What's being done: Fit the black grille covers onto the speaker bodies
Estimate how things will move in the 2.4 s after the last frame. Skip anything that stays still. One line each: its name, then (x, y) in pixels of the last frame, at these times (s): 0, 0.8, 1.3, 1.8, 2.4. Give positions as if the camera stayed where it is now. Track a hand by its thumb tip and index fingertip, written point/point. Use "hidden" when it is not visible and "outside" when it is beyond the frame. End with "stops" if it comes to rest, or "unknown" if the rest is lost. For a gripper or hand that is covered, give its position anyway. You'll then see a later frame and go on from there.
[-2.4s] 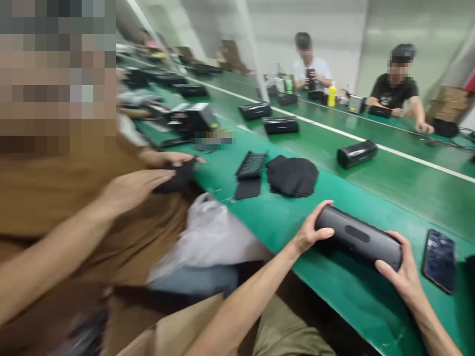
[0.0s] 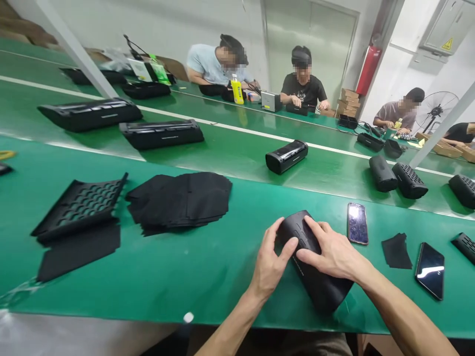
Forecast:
black slotted grille cover: (465, 247) (465, 247) (386, 218) (310, 189) (196, 267)
left hand: (291, 236)/(280, 220) (274, 237)/(269, 228) (277, 236)/(273, 229) (273, 207)/(257, 185) (156, 284)/(150, 281)
right hand: (302, 254)/(308, 218) (388, 225)/(396, 231) unknown

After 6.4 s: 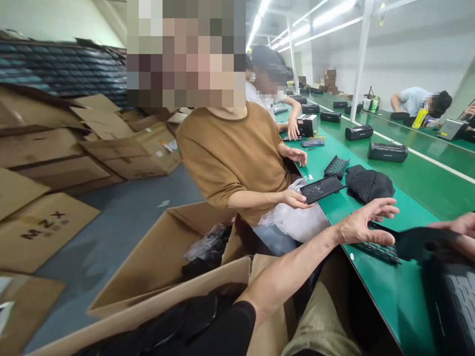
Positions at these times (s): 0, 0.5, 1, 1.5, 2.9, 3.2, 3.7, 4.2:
black slotted grille cover: (379, 249) (376, 241) (375, 245) (378, 239) (365, 298) (365, 310) (387, 355) outside
black fabric liner piece: (423, 243) (376, 247) (375, 248) (379, 242) (363, 301) (364, 311) hidden hidden
left hand: (395, 249)/(397, 206) (364, 227)/(362, 226) (360, 225)/(357, 223) (362, 218)/(360, 216) (340, 260)/(347, 253) (340, 276)/(348, 260) (342, 295)/(346, 288) outside
right hand: (444, 236)/(440, 243) (400, 246)/(403, 248) (394, 237)/(396, 240) (397, 232)/(402, 240) (401, 325)/(397, 328) (394, 331)/(390, 340) unknown

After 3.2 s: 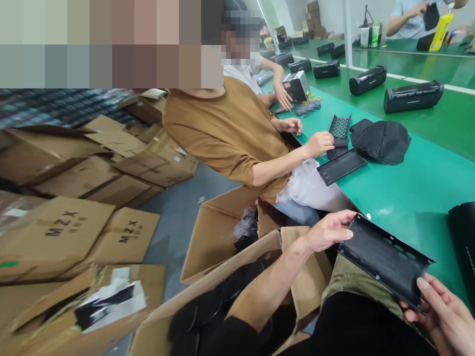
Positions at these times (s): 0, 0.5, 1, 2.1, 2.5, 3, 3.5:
black slotted grille cover: (386, 261) (412, 301) outside outside outside outside hidden
black fabric liner piece: (385, 263) hidden hidden hidden hidden outside hidden
left hand: (356, 237)/(363, 221) (360, 256)/(363, 248) outside/(424, 317) outside outside outside outside

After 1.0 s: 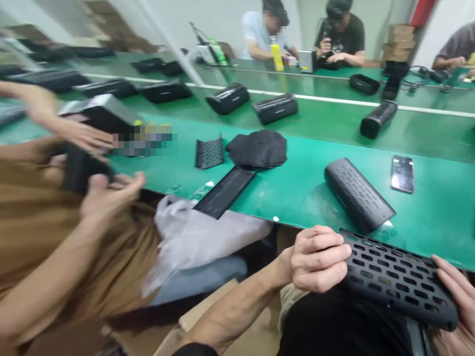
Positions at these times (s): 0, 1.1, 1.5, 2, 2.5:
black slotted grille cover: (395, 279) (418, 304) (423, 302) (419, 297) hidden
left hand: (343, 277)/(332, 265) (364, 292)/(360, 299) (365, 306)/(356, 312) (400, 280)/(382, 271) (401, 282)/(385, 280)
right hand: (429, 297)/(436, 274) (457, 315)/(467, 300) (445, 324)/(464, 303) (456, 305)/(442, 302) unknown

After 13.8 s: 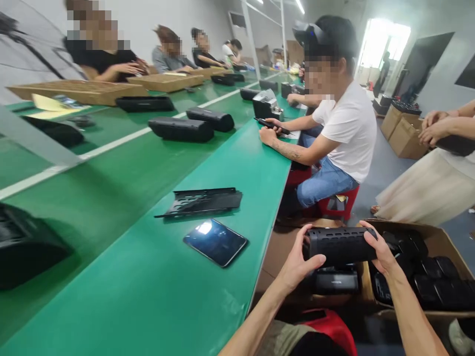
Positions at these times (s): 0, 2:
right hand: (365, 235)/(361, 225) outside/(206, 323)

